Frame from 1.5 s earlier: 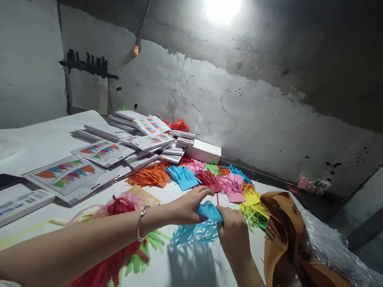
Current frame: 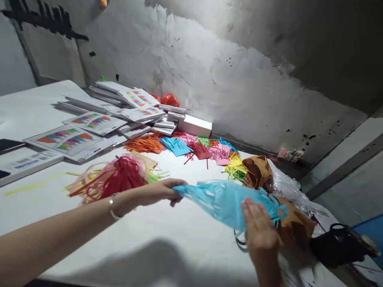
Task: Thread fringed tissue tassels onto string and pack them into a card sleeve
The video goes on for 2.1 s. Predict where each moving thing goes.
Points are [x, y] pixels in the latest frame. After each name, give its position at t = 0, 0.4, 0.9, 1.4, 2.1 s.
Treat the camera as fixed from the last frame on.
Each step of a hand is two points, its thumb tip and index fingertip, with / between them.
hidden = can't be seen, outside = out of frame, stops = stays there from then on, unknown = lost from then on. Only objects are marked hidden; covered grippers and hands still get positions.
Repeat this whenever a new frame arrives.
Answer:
light blue fringed tissue tassel: [229, 204] [183, 235] stops
left hand: [183, 199]/[186, 195] [141, 240]/[166, 220] [120, 232]/[144, 220] [169, 255]/[177, 252] [167, 250]/[174, 255]
right hand: [251, 220]/[242, 203] [193, 255]/[183, 235] [192, 262]/[184, 239] [196, 268]/[189, 260] [187, 261]/[186, 261]

